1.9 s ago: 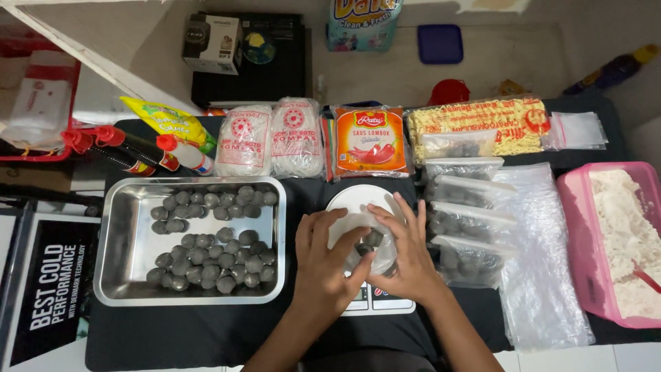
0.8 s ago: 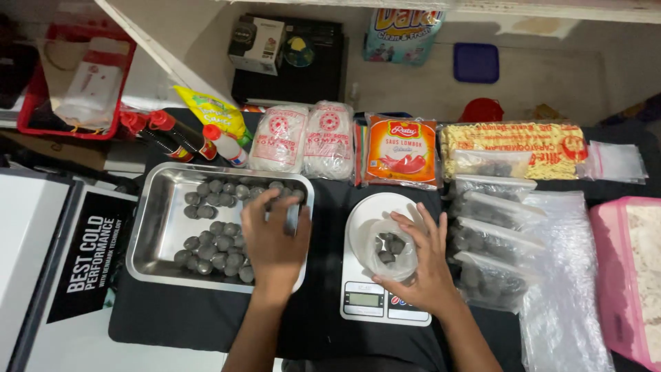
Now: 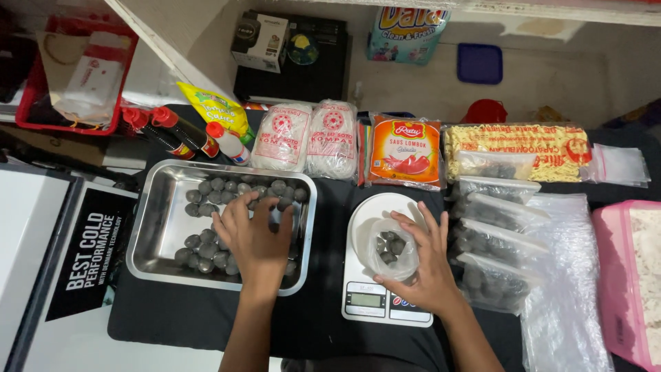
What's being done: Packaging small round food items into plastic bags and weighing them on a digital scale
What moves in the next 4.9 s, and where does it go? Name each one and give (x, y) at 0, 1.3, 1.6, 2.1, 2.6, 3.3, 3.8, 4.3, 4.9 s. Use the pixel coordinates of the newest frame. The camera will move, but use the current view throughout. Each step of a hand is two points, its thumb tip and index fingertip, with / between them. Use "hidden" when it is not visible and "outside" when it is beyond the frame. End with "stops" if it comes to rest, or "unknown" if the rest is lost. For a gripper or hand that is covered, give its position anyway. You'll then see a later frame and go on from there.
dark gray food ball: (283, 205) (399, 244) (399, 244) hidden hidden hidden hidden hidden hidden
dark gray food ball: hidden hidden hidden (271, 193) (271, 193) (267, 196) (306, 206) (402, 242) (398, 241)
left hand: (288, 211)/(277, 206) (393, 254)/(391, 239) (393, 253)/(392, 240) (354, 240)/(351, 226) (268, 211)/(260, 200) (273, 207)/(259, 200) (310, 217)/(300, 206) (396, 253)/(391, 235) (390, 247)/(387, 234)

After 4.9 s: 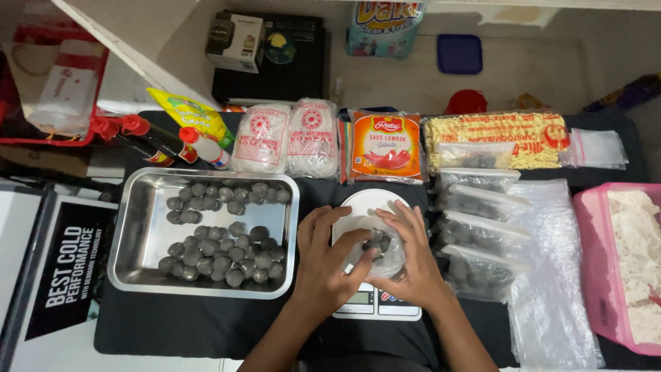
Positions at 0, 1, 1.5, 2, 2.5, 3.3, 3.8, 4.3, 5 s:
dark gray food ball: (259, 234) (254, 235) (251, 222) (323, 231) (380, 247) hidden hidden hidden hidden
dark gray food ball: hidden hidden hidden hidden hidden hidden (260, 237) (261, 234) (364, 241)
left hand: (372, 245)/(368, 233) (256, 241)/(250, 236) (257, 233)/(247, 221) (327, 241)/(318, 221) (387, 259)/(382, 236) (332, 244)/(327, 225) (261, 241)/(250, 231) (261, 238)/(253, 233) (360, 250)/(355, 234)
right hand: (363, 278)/(383, 222) (362, 280)/(384, 223) (362, 280)/(384, 222) (362, 278)/(383, 221) (371, 266)/(385, 224) (362, 279)/(384, 224) stops

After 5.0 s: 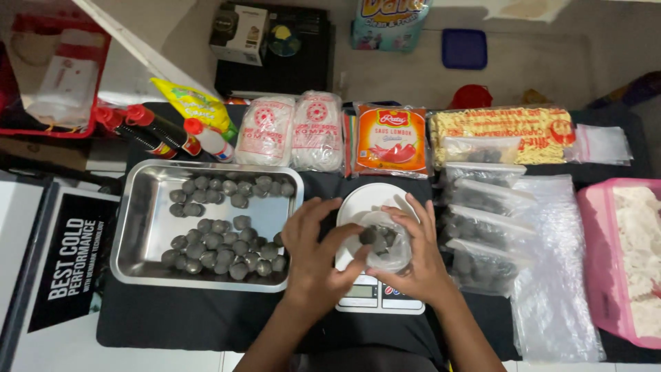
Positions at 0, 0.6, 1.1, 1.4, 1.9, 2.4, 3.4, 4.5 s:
dark gray food ball: (369, 236) (389, 244) hidden hidden hidden hidden hidden hidden
dark gray food ball: (281, 239) (281, 239) (281, 239) (280, 239) (278, 240) (273, 225) (388, 232) hidden
left hand: (365, 245)/(360, 229) (392, 253)/(389, 235) (368, 246)/(365, 232) (298, 236)/(295, 225) (282, 251)/(274, 239) (276, 234)/(267, 223) (392, 245)/(385, 217) (260, 227)/(253, 216)
right hand: (367, 272)/(390, 219) (380, 258)/(393, 222) (368, 274)/(393, 219) (368, 274)/(390, 218) (366, 274)/(389, 220) (367, 273)/(392, 220) (375, 264)/(394, 219) (367, 272)/(391, 220)

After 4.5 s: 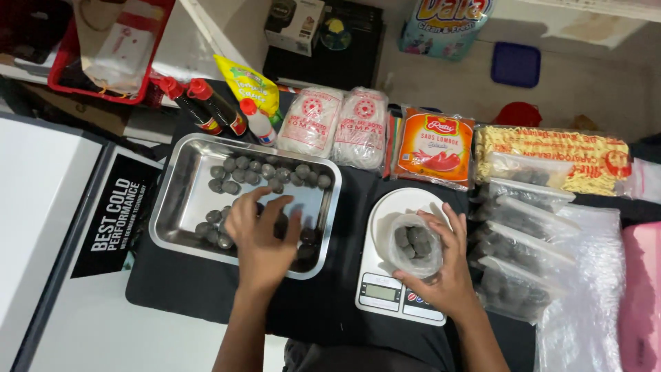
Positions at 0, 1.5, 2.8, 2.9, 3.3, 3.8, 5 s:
clear plastic bag: (414, 246) (415, 245) (423, 243) (422, 241) (430, 244) (425, 240) (434, 240)
left hand: (296, 213)/(292, 201) (376, 247)/(371, 229) (402, 243)/(413, 217) (402, 244)/(412, 219) (406, 251)/(417, 225) (414, 256)/(410, 214) (393, 243)/(401, 232)
right hand: (395, 275)/(428, 226) (393, 274)/(428, 225) (455, 249)/(451, 243) (454, 247)/(448, 244) (466, 257)/(463, 249) (440, 231)/(444, 223) (476, 247)/(475, 243)

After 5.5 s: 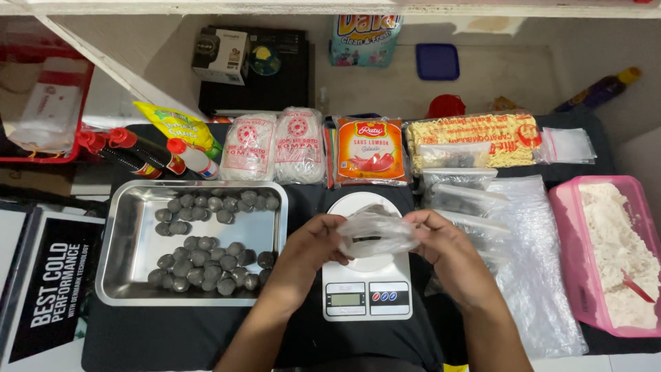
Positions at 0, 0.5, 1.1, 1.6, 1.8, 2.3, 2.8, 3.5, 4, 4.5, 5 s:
clear plastic bag: (376, 232) (374, 244) (381, 239) (385, 237) (386, 240) (379, 244) (385, 250) (378, 230) (377, 238) (386, 241) (366, 224)
left hand: (343, 238)/(347, 228) (378, 252)/(369, 251) (348, 240)/(348, 224) (354, 251)/(376, 219) (386, 272)/(390, 240) (349, 224)/(356, 230) (373, 255)/(373, 238) (360, 226)/(362, 218) (345, 244)/(335, 247) (355, 233)/(330, 218) (333, 209)/(314, 201)
right hand: (416, 231)/(403, 224) (395, 243)/(383, 224) (419, 227)/(407, 218) (425, 238)/(404, 223) (433, 231)/(406, 219) (396, 262)/(396, 230) (418, 247)/(407, 246) (407, 251)/(409, 206) (413, 243)/(403, 213) (447, 245)/(436, 246) (424, 225)/(420, 229)

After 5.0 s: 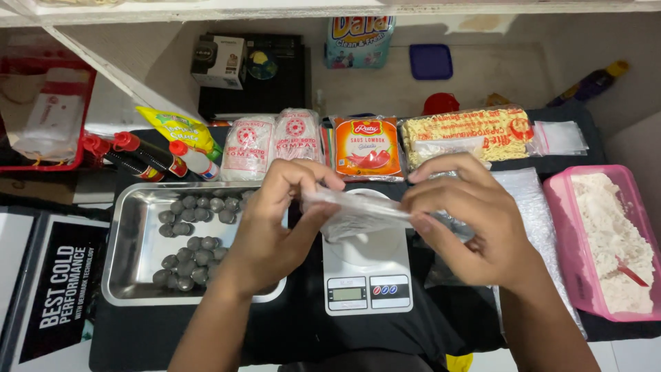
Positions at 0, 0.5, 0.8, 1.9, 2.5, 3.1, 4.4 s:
clear plastic bag: (362, 216) (380, 225) (387, 231) (409, 230) (408, 251) (389, 226) (392, 218)
left hand: (330, 203)/(311, 196) (352, 212)/(351, 211) (357, 209)/(366, 209) (337, 223)/(368, 222) (334, 258)/(348, 256) (328, 224)/(332, 189) (375, 245)/(370, 202)
right hand: (416, 215)/(414, 220) (474, 177)/(443, 198) (427, 233)/(423, 236) (475, 222)/(468, 181) (487, 256)/(478, 242) (459, 231)/(468, 225) (438, 233)/(426, 220)

